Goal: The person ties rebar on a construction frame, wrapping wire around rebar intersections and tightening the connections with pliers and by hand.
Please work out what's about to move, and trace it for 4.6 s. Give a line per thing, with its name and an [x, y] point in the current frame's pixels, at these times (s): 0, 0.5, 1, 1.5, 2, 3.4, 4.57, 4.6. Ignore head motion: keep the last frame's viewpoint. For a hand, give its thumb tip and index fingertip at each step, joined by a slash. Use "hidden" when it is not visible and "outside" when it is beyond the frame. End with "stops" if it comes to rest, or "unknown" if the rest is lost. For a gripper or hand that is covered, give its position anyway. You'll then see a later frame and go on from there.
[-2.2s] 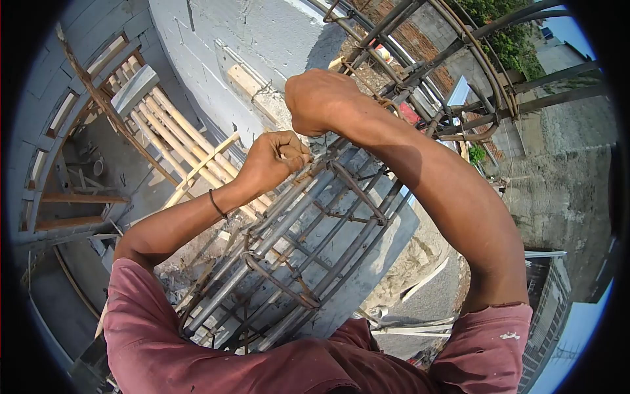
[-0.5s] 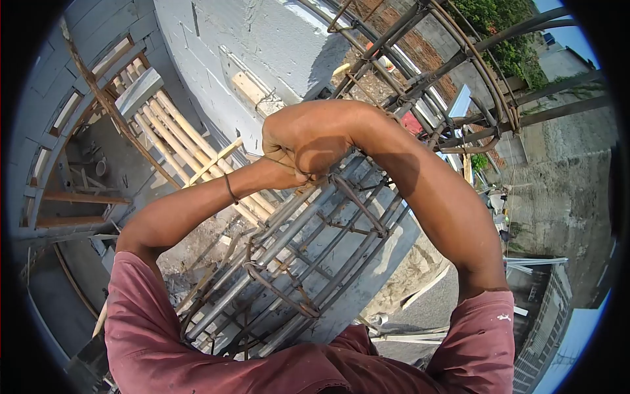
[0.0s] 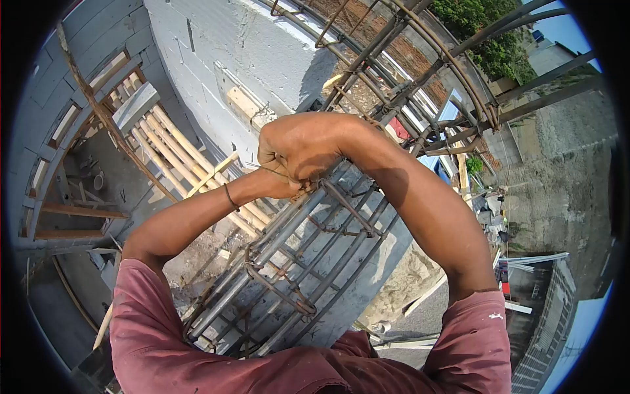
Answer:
thin tie wire: [285, 175] [282, 177] [300, 185] [296, 185] [304, 187] [316, 188] [319, 184] [319, 183]
left hand: [307, 186]/[316, 182] [313, 192]/[317, 180] [311, 186]/[308, 175] [311, 186]/[307, 174] [311, 186]/[308, 174] [323, 192]/[320, 182] stops
right hand: [307, 177]/[302, 172] [388, 233]/[391, 231] [335, 221]/[326, 195] [321, 224]/[327, 190] [325, 228]/[321, 203] [345, 215]/[342, 207] [340, 231]/[331, 219] [339, 229]/[332, 219]

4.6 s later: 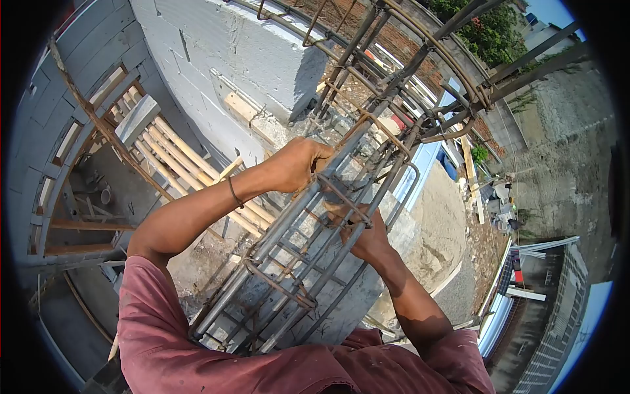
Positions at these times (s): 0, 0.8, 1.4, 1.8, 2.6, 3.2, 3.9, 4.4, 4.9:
metal tying pliers: hidden [254, 328] [254, 328] [254, 328] [267, 316] [269, 319] [397, 246] [390, 245] [364, 223]
left hand: [325, 184]/[321, 170] [304, 182]/[325, 173] [322, 189]/[321, 175] [322, 173]/[324, 156] unknown
right hand: [342, 224]/[334, 215] [360, 208]/[357, 206] [373, 200]/[376, 194] [361, 258]/[368, 237] [324, 324]/[315, 320] [329, 349]/[326, 348] [446, 288]/[435, 287] [420, 284]/[395, 283] [393, 251]/[363, 247]

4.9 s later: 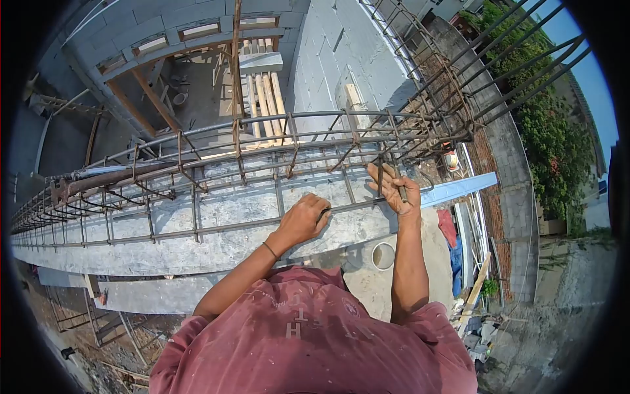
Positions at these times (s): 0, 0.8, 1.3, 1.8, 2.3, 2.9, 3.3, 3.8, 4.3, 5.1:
metal tying pliers: [389, 174] [394, 170] [393, 168] [389, 164] [398, 160] [403, 169] [397, 163] [392, 165] [393, 202] [346, 157]
right hand: [400, 181]/[386, 166] [404, 164]/[384, 163] [397, 158]/[388, 160] [385, 170]/[386, 174] [402, 174]/[407, 165] [399, 174]/[407, 180] [397, 174]/[406, 182] [396, 185]/[399, 188] [398, 216]/[383, 211] [370, 164]/[357, 155]

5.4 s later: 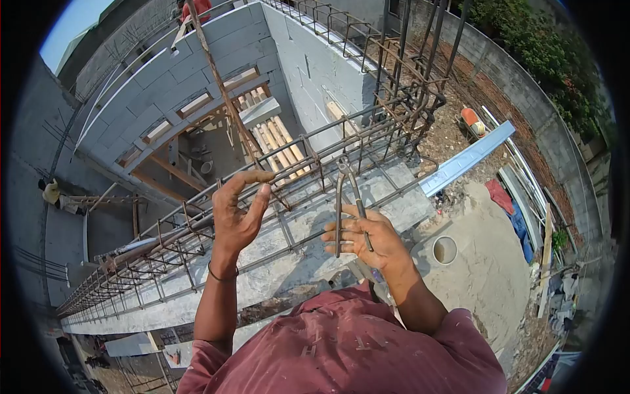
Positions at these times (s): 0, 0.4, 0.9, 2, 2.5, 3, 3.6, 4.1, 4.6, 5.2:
metal tying pliers: [348, 202] [413, 108] [376, 101] [368, 129] [362, 131] [368, 133] [363, 130] [398, 150] [377, 148] [380, 146]
left hand: [265, 186]/[269, 178] [272, 108]/[271, 109] [283, 129]/[286, 125] [289, 131]/[294, 123] [290, 133]/[294, 124] [295, 124]/[299, 117] [292, 123]/[297, 115] [288, 130]/[294, 124] [288, 132]/[294, 125] [297, 126]/[302, 118]
right hand: [352, 221]/[335, 210] [426, 136]/[428, 132] [397, 95]/[397, 97] [380, 121]/[385, 119] [370, 127]/[377, 125] [375, 131]/[381, 127] [374, 123]/[381, 122] [430, 152]/[435, 150] [394, 160]/[399, 146] [393, 156]/[398, 146]

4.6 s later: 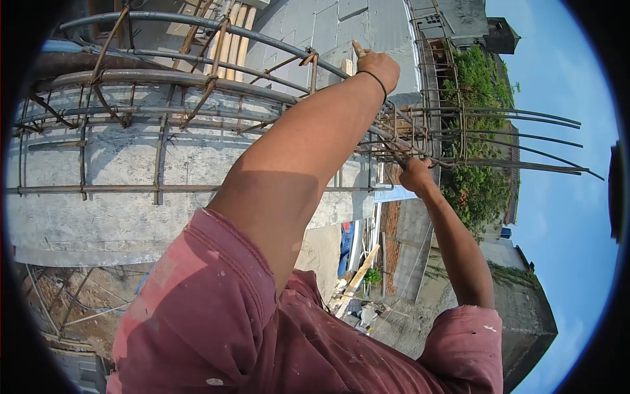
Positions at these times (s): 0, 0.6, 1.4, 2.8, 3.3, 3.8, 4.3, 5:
left hand: [374, 81]/[379, 79] [380, 83]/[384, 81] [384, 81]/[385, 79] [375, 62]/[376, 59] [365, 47]/[366, 43] [378, 80]/[377, 75] [385, 86]/[379, 75] [385, 87]/[382, 79]
right hand: [406, 178]/[410, 169] [402, 172]/[404, 165] [406, 171]/[405, 170] [378, 125]/[381, 131] [371, 95]/[375, 98] [410, 162]/[412, 160] [414, 151]/[416, 164] [413, 158]/[422, 161]

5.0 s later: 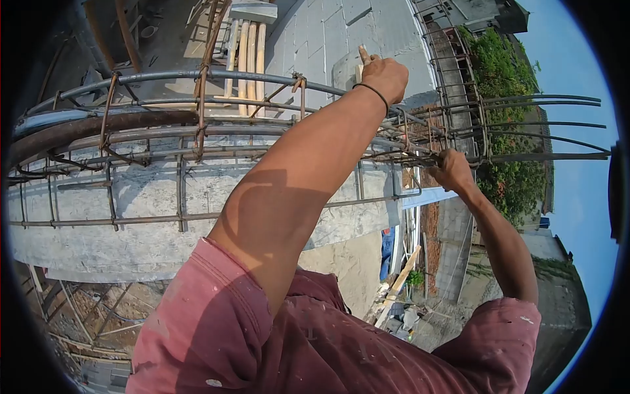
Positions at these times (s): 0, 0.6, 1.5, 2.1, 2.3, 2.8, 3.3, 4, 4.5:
right hand: [433, 163]/[442, 165] [432, 167]/[439, 172] [432, 165]/[438, 168] [440, 171]/[441, 166] [434, 171]/[438, 165] [428, 163]/[431, 172] [435, 168]/[435, 159] [430, 159]/[432, 172] [430, 166]/[440, 171]

